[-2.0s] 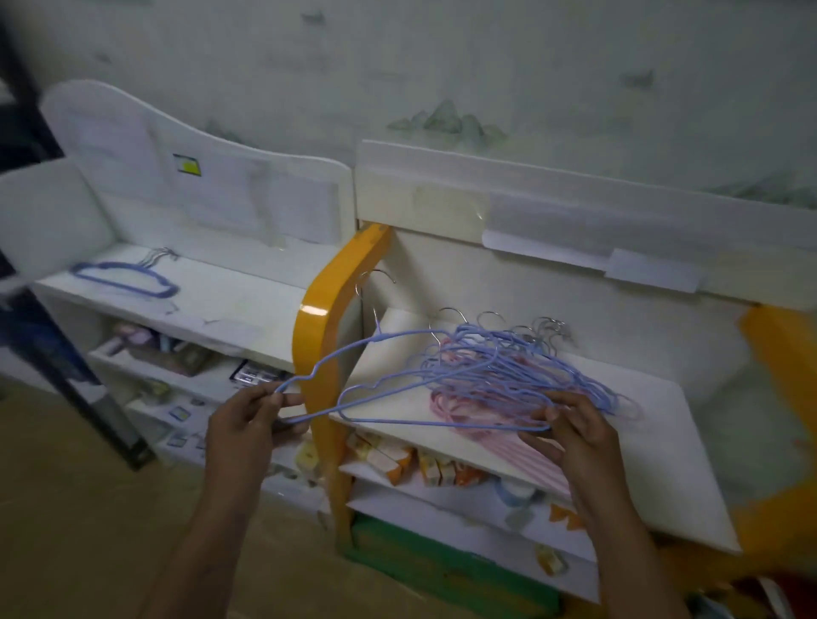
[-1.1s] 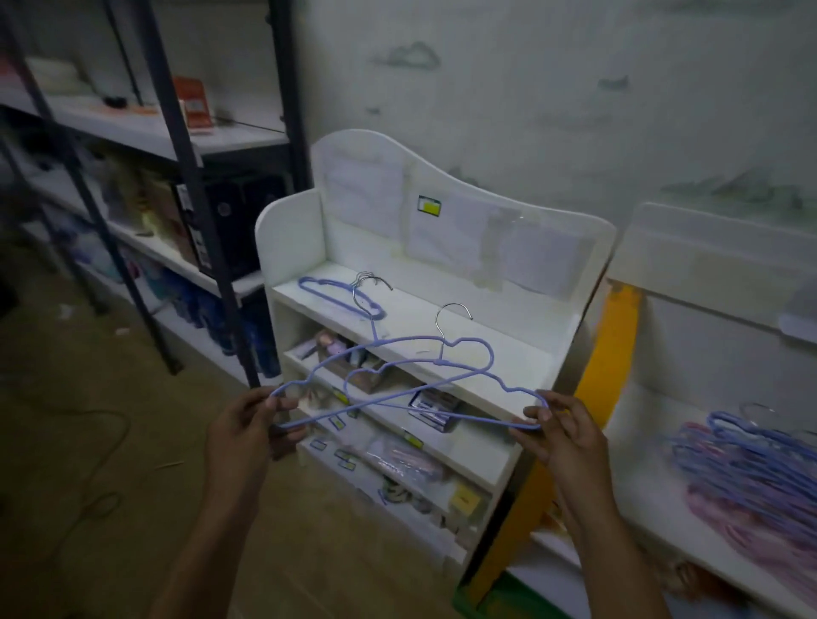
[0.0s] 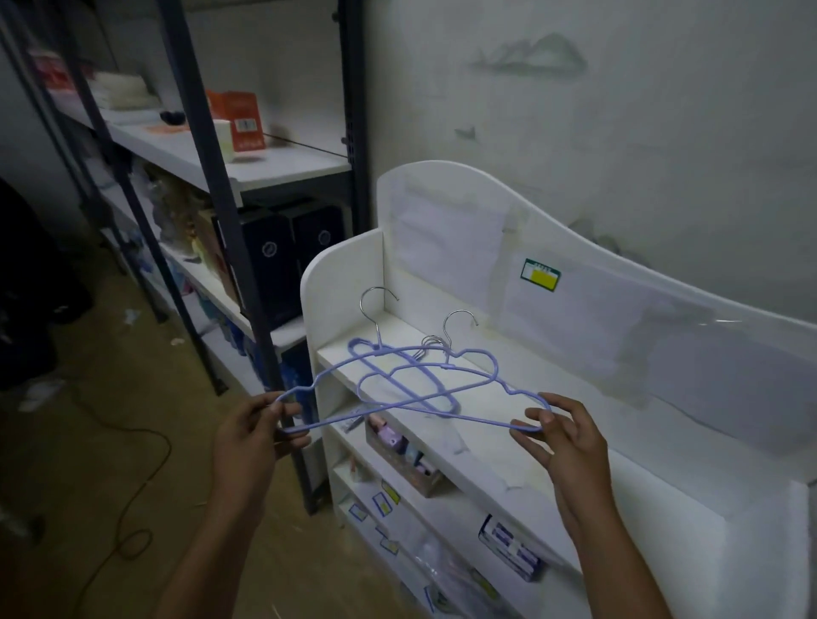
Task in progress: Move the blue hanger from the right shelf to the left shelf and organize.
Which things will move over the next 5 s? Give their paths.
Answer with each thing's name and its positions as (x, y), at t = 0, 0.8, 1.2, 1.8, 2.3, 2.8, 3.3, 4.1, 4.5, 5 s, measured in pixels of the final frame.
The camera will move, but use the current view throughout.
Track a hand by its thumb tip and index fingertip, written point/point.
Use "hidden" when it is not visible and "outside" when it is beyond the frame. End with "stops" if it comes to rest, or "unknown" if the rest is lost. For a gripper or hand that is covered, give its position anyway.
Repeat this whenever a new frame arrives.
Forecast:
blue hanger: (389, 376) (391, 318) (382, 325) (395, 350) (399, 359) (399, 363) stops
blue hanger: (451, 393) (412, 352) (399, 361) (403, 369) hidden hidden hidden hidden hidden hidden
left hand: (272, 406)/(287, 396) (312, 311)/(322, 310) (313, 312)/(322, 313) (335, 327)/(343, 329) (353, 331)/(359, 331) (361, 341)/(367, 341) (367, 344)/(375, 343) (369, 338)/(376, 332) (406, 344)/(414, 330) (469, 501)/(486, 474)
right hand: (546, 414)/(539, 401) (476, 377)/(474, 370) (448, 390)/(450, 383) (465, 400)/(460, 397) (452, 399)/(454, 394) (450, 397)/(448, 398) (446, 419)/(440, 405) (447, 393)/(449, 388) (495, 413)/(506, 404) outside

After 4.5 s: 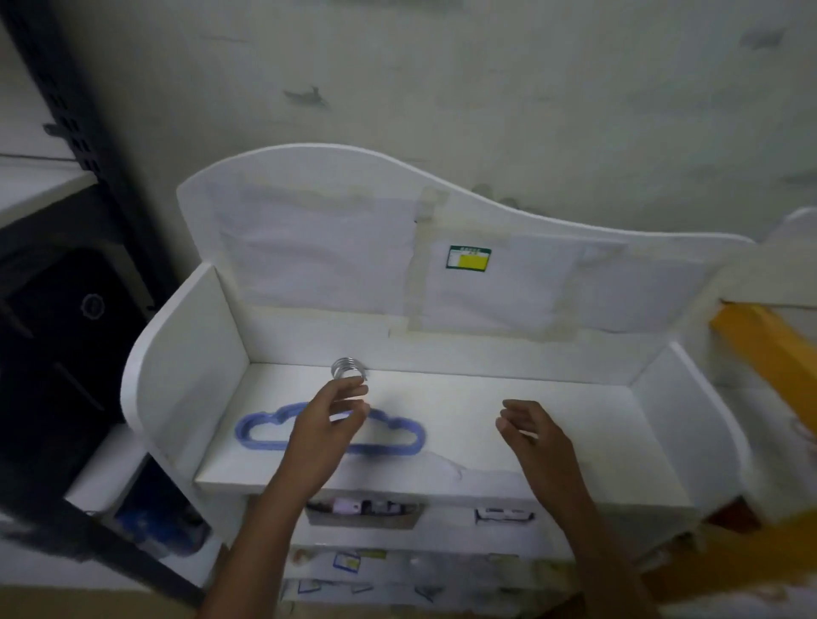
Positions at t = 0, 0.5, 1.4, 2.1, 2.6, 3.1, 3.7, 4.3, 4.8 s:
left hand: (362, 407)/(362, 383) (606, 557)/(604, 516) outside outside outside outside outside outside outside
right hand: (500, 423)/(502, 408) outside outside outside outside outside outside outside outside

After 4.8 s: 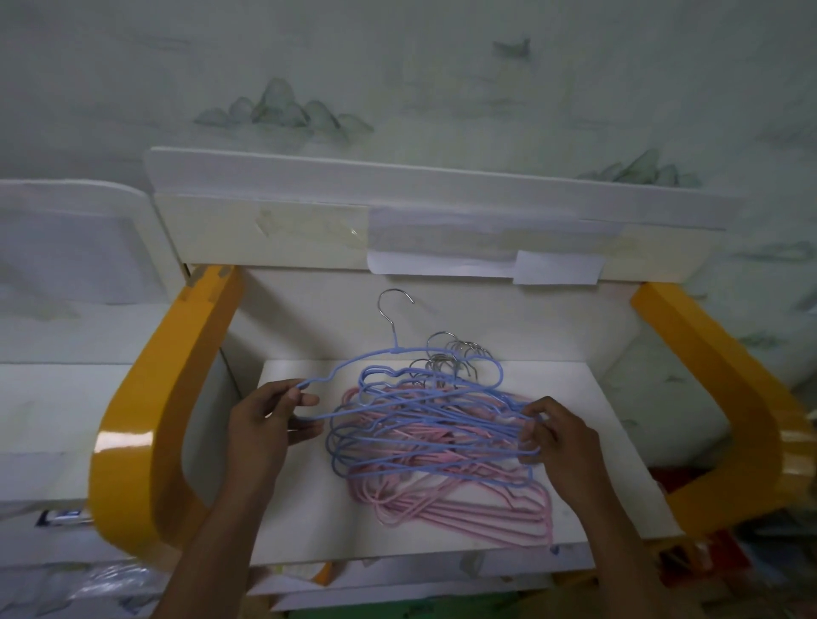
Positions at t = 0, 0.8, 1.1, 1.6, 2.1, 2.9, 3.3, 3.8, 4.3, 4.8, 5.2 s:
blue hanger: (400, 376) (378, 469) (262, 607) outside outside outside outside outside outside outside outside
blue hanger: (437, 419) (446, 480) (354, 569) outside outside outside outside outside outside outside hidden
left hand: (292, 393)/(306, 386) (213, 565)/(234, 547) outside unknown
right hand: (540, 434)/(524, 422) (564, 473)/(550, 469) (493, 523)/(483, 529) outside outside outside outside outside outside outside outside

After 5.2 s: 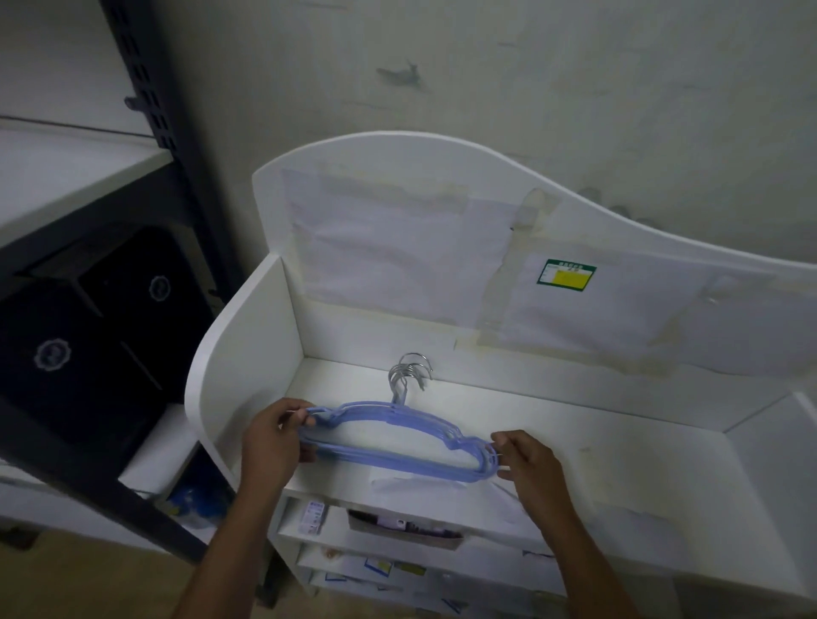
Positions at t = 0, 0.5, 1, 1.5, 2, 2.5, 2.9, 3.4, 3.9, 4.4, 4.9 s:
left hand: (295, 415)/(311, 417) (309, 420)/(310, 405) (289, 430)/(305, 414) (296, 427)/(314, 409) (303, 424)/(314, 408) (443, 459)/(444, 430) outside/(712, 605) outside outside outside outside
right hand: (503, 442)/(492, 445) (477, 455)/(475, 458) (477, 465)/(468, 442) (473, 449)/(474, 459) (470, 444)/(472, 453) (645, 493)/(644, 473) outside outside outside outside outside

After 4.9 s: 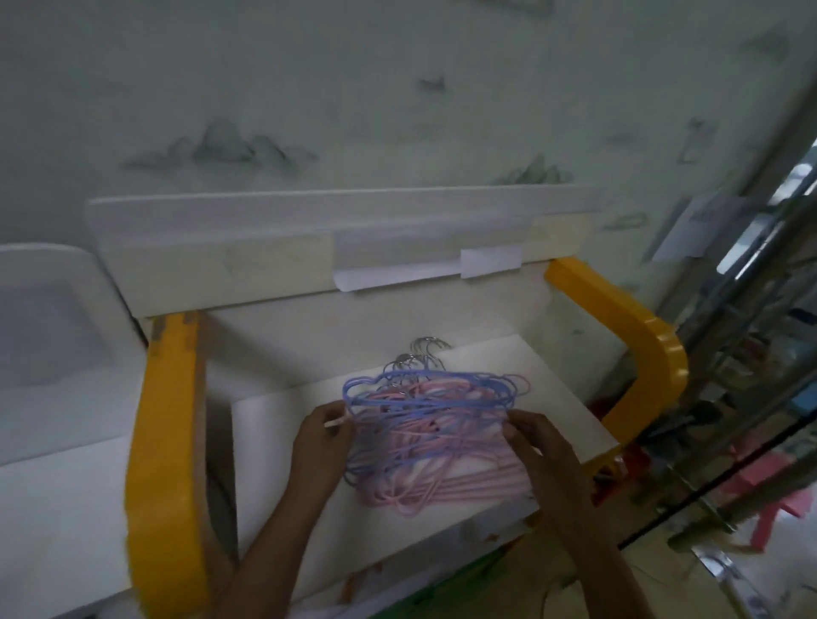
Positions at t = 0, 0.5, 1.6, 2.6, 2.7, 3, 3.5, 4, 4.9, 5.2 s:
blue hanger: hidden (430, 391) (430, 364) (427, 367) (433, 375) (451, 439) outside outside hidden hidden
blue hanger: hidden hidden (433, 409) (446, 395) (453, 405) (483, 457) (361, 580) outside outside outside
left hand: (357, 419)/(351, 410) (356, 410)/(365, 410) (342, 380)/(349, 378) (325, 392)/(337, 390) (328, 406)/(340, 403) (335, 500)/(343, 490) outside unknown
right hand: (506, 431)/(504, 418) (505, 406)/(500, 396) (506, 397)/(512, 394) (540, 392)/(534, 387) (552, 399)/(544, 394) (587, 445)/(575, 438) (488, 513)/(482, 504) outside outside outside

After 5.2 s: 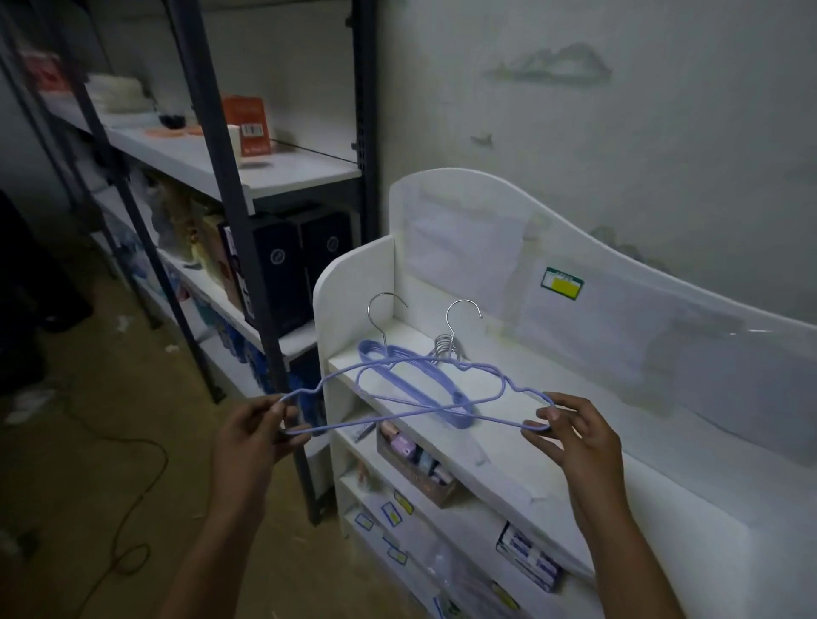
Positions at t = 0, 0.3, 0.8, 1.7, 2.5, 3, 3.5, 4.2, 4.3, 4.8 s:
blue hanger: (393, 388) (397, 361) (401, 322) (399, 338) (409, 361) (411, 366) (413, 367) (412, 367) (412, 367) (395, 351)
blue hanger: (453, 389) (453, 371) (439, 344) (412, 373) hidden hidden hidden hidden hidden hidden
left hand: (276, 408)/(289, 398) (294, 374)/(307, 368) (321, 311)/(329, 313) (339, 318)/(345, 320) (362, 338)/(367, 337) (359, 349)/(377, 343) (364, 344)/(381, 342) (365, 347)/(382, 343) (366, 348)/(380, 342) (400, 337)/(406, 326)
right hand: (553, 411)/(546, 401) (538, 393)/(533, 385) (504, 378)/(504, 369) (473, 408)/(466, 401) (476, 403)/(483, 397) (470, 404)/(469, 395) (471, 413)/(458, 410) (466, 407)/(460, 405) (466, 409)/(457, 404) (501, 407)/(513, 402)

